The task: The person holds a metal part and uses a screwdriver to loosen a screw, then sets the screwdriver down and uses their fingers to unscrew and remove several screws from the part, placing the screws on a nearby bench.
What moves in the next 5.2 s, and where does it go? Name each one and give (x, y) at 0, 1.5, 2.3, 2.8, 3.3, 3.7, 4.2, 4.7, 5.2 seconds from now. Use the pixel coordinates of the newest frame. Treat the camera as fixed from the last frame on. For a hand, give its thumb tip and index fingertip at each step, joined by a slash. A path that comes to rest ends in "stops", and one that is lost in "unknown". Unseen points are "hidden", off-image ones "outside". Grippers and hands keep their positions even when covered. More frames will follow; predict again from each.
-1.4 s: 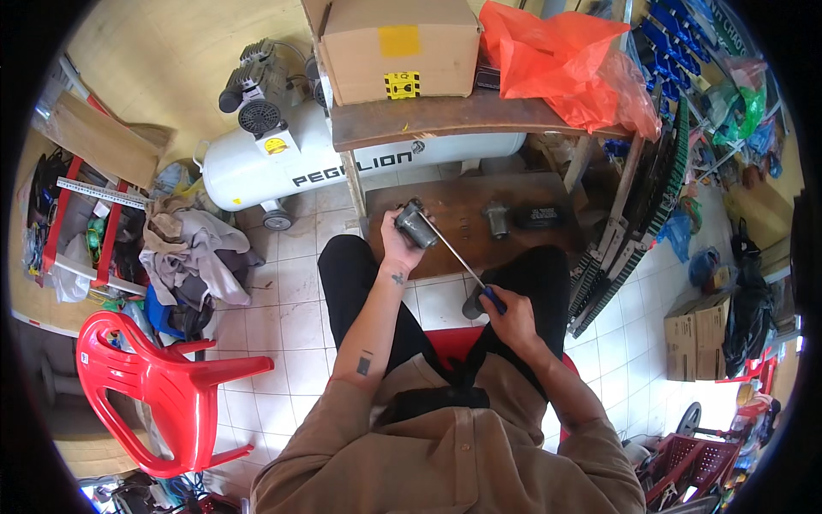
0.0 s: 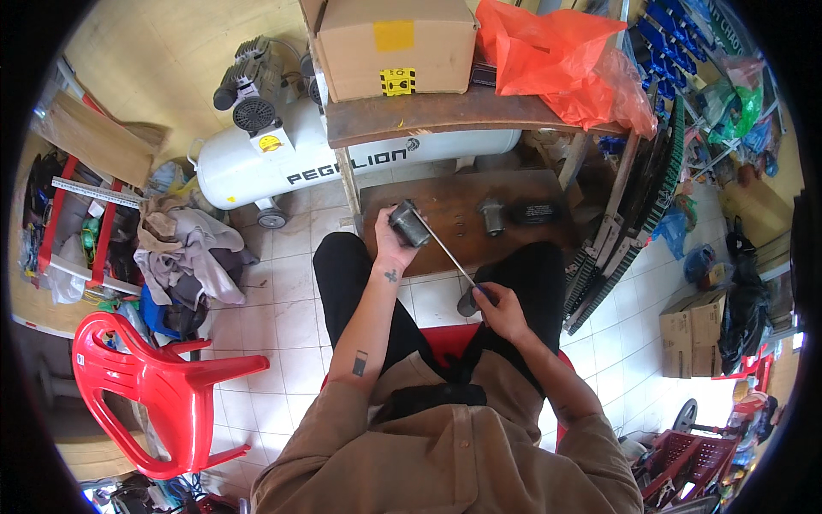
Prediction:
dark cylindrical metal motor part: (408, 224) (397, 222) (409, 223) (424, 229) stops
long blue-handled screwdriver: (456, 262) (429, 207) stops
left hand: (393, 206)/(407, 204) (366, 205)/(397, 205) (384, 204)/(412, 208) (404, 210)/(422, 212) (408, 214)/(426, 215) (409, 214)/(427, 213) (413, 213)/(431, 214) stops
right hand: (476, 291)/(474, 293) (411, 238)/(415, 219) (446, 226)/(449, 223) (437, 223)/(439, 219) (437, 223)/(440, 221) (439, 223)/(443, 220) stops

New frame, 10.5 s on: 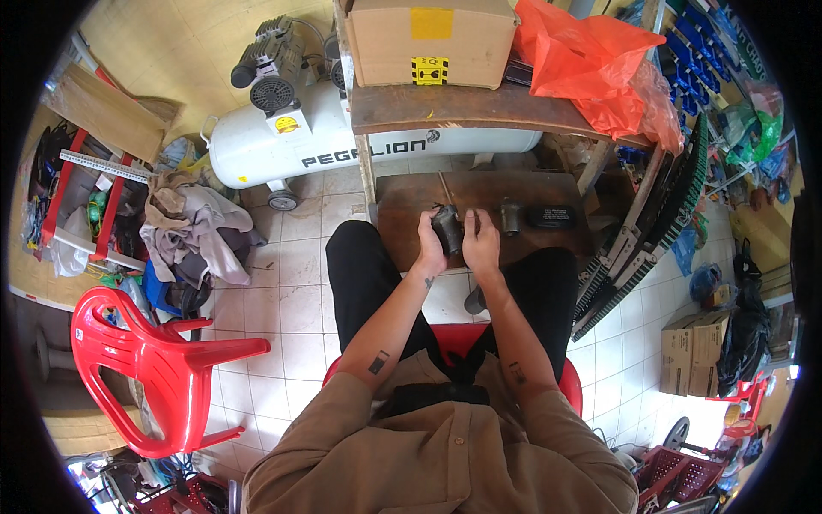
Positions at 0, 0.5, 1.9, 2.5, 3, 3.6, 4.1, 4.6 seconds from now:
dark cylindrical metal motor part: (447, 229) (446, 228) (421, 209) stops
long blue-handled screwdriver: (451, 202) (455, 212) (478, 244) (481, 244) (480, 240) stops
left hand: (433, 208)/(451, 212) (428, 207)/(447, 208) (391, 191)/(419, 193) (396, 190)/(421, 194) (391, 192)/(413, 193) stops
right hand: (469, 213)/(471, 217) (458, 250)/(474, 243) (508, 278)/(514, 273) (509, 278)/(518, 268) (519, 275)/(530, 260) (523, 271)/(533, 257) stops

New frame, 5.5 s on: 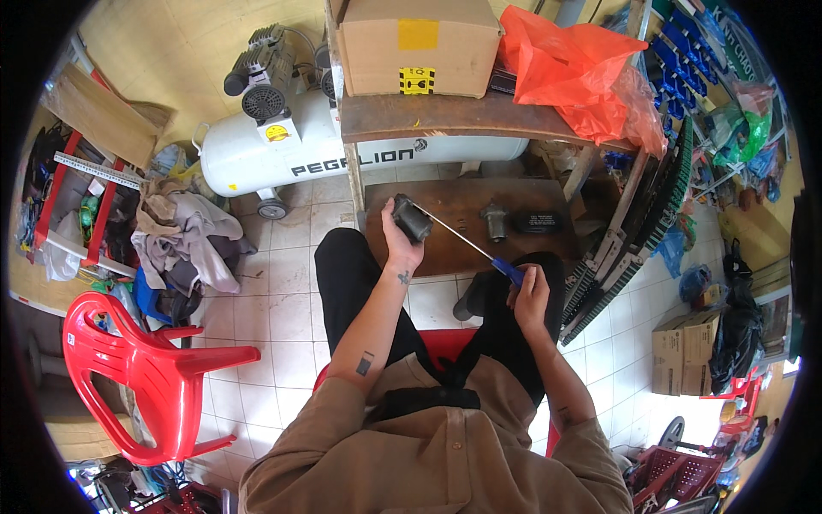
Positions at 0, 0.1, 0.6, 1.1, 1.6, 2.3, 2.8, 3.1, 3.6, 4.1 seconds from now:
right hand: (524, 268)/(518, 271) (519, 270)/(515, 268) (517, 270)/(520, 266) (517, 271)/(525, 264) (513, 274)/(522, 260) (518, 269)/(524, 263) (511, 271)/(516, 258) (514, 269)/(520, 261) (506, 277)/(511, 267) (513, 270)/(519, 265)

